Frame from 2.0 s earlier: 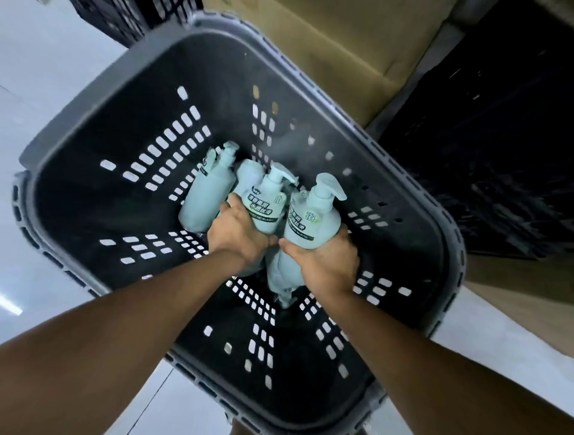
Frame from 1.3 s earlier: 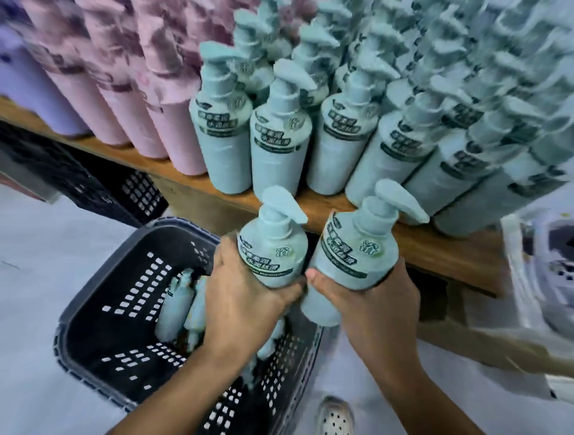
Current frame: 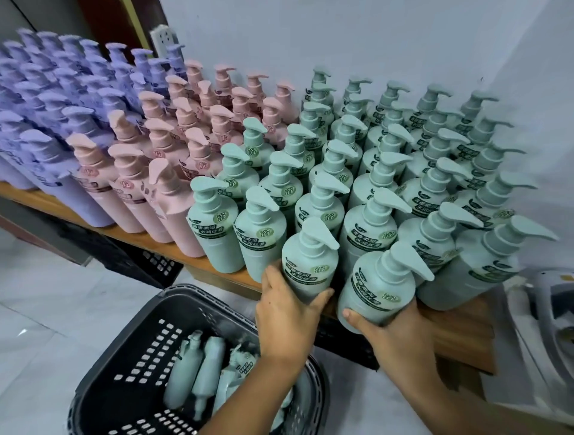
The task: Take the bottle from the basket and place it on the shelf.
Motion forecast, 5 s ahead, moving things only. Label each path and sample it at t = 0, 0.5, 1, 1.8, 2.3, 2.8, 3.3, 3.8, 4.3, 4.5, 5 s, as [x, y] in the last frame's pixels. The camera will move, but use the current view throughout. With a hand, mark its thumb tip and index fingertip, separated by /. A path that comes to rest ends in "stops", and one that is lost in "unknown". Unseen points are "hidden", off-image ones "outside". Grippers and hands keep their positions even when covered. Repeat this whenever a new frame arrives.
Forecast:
mint green pump bottle: [309, 262] [312, 258] [305, 257] [309, 253] [311, 260] [310, 258] [311, 247] [309, 249] stops
mint green pump bottle: [378, 287] [368, 279] [362, 277] [364, 273] [365, 279] [365, 276] [365, 265] [363, 265] [361, 260] [355, 263] [355, 263]
left hand: [333, 290]/[287, 272] [334, 289]/[289, 265] [328, 287]/[287, 267] [329, 282]/[292, 266] [320, 294]/[285, 265] [318, 296]/[282, 271] [319, 286]/[285, 267] [318, 287]/[285, 271] [318, 285]/[288, 274] [305, 298]/[288, 276] outside
right hand: [343, 313]/[381, 282] [337, 311]/[364, 283] [333, 310]/[360, 281] [335, 303]/[360, 278] [330, 301]/[377, 277] [328, 311]/[372, 293] [331, 300]/[371, 281] [331, 299]/[371, 280] [328, 297]/[365, 275] [335, 319]/[363, 299] outside

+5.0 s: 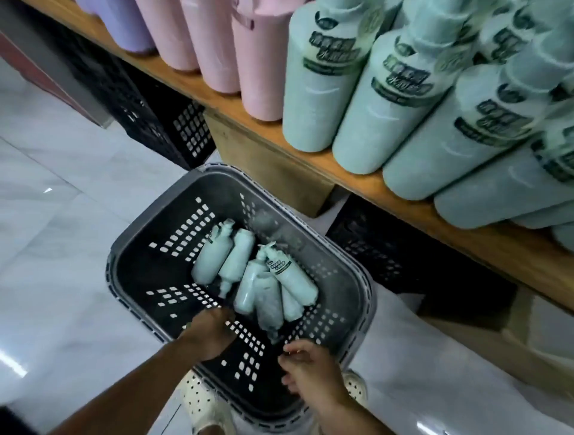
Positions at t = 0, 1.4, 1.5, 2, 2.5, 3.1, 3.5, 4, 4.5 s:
mint green pump bottle: [213, 255] [213, 253] [213, 254] [208, 264] [212, 268] [414, 221] outside outside outside
mint green pump bottle: [292, 276] [279, 268] [277, 270] [276, 272] [263, 270] [511, 269] outside outside outside
left hand: [233, 331]/[235, 325] [230, 263]/[202, 250] [229, 264]/[203, 251] [223, 271]/[202, 254] [235, 275]/[214, 257] [458, 273]/[399, 208] outside/[569, 223] outside outside/[542, 218]
right hand: [277, 360]/[280, 353] [270, 280]/[291, 266] [274, 285]/[289, 267] [269, 293]/[289, 273] [237, 289]/[277, 265] [426, 279]/[552, 260] outside outside outside

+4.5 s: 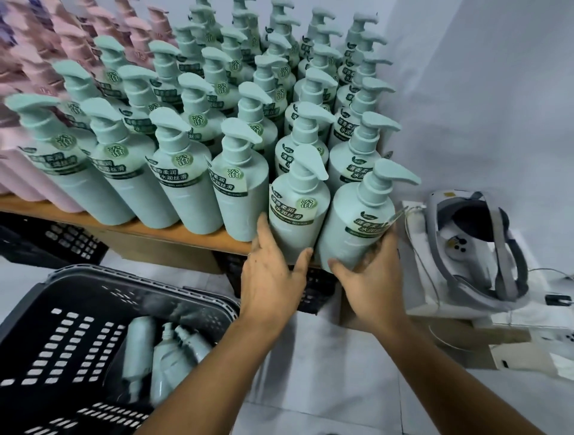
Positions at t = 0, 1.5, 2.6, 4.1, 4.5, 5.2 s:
mint green pump bottle: [359, 222] [351, 213] [353, 210] [363, 223] stops
mint green pump bottle: [178, 368] [178, 368] [178, 368] [178, 368] [178, 368] [175, 380]
mint green pump bottle: [198, 346] [198, 346] [198, 346] [198, 346] [198, 346] [187, 356]
left hand: [313, 248]/[266, 207] [301, 236]/[270, 231] [302, 229]/[274, 226] [234, 223]/[232, 215] [112, 367]/[113, 361] [163, 374]/[154, 359]
right hand: [325, 259]/[375, 217] [318, 247]/[358, 221] [318, 244]/[358, 216] [313, 270]/[328, 241] [158, 385]/[159, 374] [179, 359]/[193, 348]

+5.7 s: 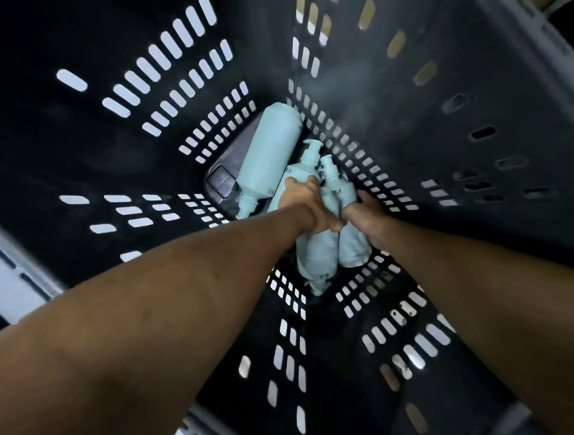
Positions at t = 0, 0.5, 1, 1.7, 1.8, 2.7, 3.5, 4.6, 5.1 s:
mint green pump bottle: [317, 247] [295, 256] [312, 275] hidden hidden hidden hidden hidden hidden
mint green pump bottle: [346, 220] [339, 221] [341, 202] hidden hidden hidden hidden hidden hidden
left hand: [342, 227]/[314, 189] [301, 263]/[281, 237] [307, 296]/[300, 269] unknown
right hand: [339, 215]/[339, 199] [315, 218]/[353, 193] [320, 225]/[353, 164] unknown

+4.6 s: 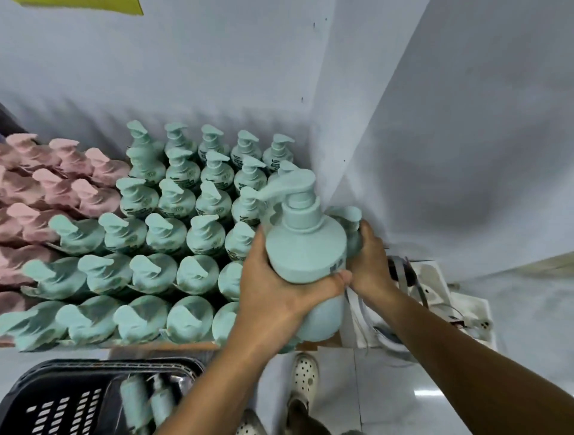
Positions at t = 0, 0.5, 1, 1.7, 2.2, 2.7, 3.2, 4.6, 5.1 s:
mint green pump bottle: [306, 260] [362, 339] [363, 323] [325, 290] [324, 293] [328, 296] [335, 291] [331, 278] [330, 277]
mint green pump bottle: [345, 233] [328, 254] [314, 244] [317, 242] [314, 240] [314, 240] [315, 237] [316, 228] [317, 226]
left hand: [349, 279]/[303, 221] [393, 366]/[343, 302] [399, 334]/[353, 303] [348, 288]/[308, 279] [347, 295]/[303, 289] [345, 299]/[311, 292] [336, 291]/[331, 270] [335, 277]/[327, 263] [331, 282]/[324, 256]
right hand: [320, 248]/[339, 219] [316, 274]/[329, 234] [315, 263]/[310, 229] [307, 248]/[318, 222] [313, 237]/[310, 215] [314, 227]/[311, 214] [315, 226]/[312, 212] [319, 214]/[315, 202] [321, 212]/[317, 198]

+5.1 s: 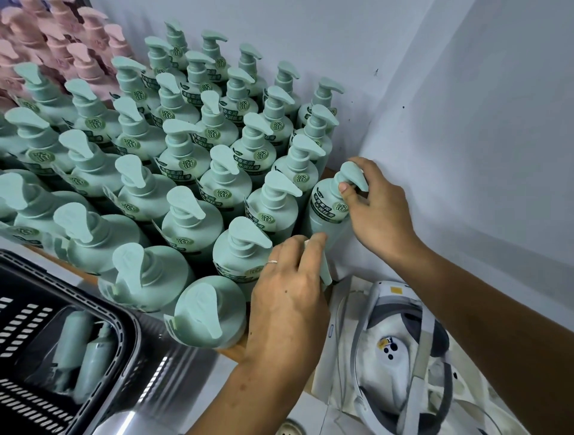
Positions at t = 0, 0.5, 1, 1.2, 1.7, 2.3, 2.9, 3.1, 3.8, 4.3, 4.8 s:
mint green pump bottle: [316, 272] [330, 237] [333, 237] [330, 234] [328, 243] [313, 251] [315, 244] [316, 247] [316, 244] [313, 245] [317, 248]
mint green pump bottle: [331, 203] [337, 195] [341, 196] [338, 195] [337, 198] [337, 200] [331, 200] [330, 201] [329, 201] stops
left hand: [313, 279]/[319, 236] [322, 240]/[333, 202] [332, 231]/[335, 204] [332, 230]/[334, 202] [330, 241]/[331, 198] [349, 296]/[306, 276] [317, 268]/[298, 275] [319, 272]/[296, 274] [315, 275]/[286, 262] [322, 273]/[287, 233] [319, 289]/[290, 243]
right hand: [343, 183]/[345, 163] [342, 181]/[342, 168] [346, 182]/[345, 167] [342, 182]/[342, 168] [339, 182]/[339, 169] [351, 207]/[353, 203] [344, 211]/[344, 204] [344, 214]/[343, 208] [342, 228]/[341, 217] [316, 256]/[346, 202] [347, 251]/[370, 215]

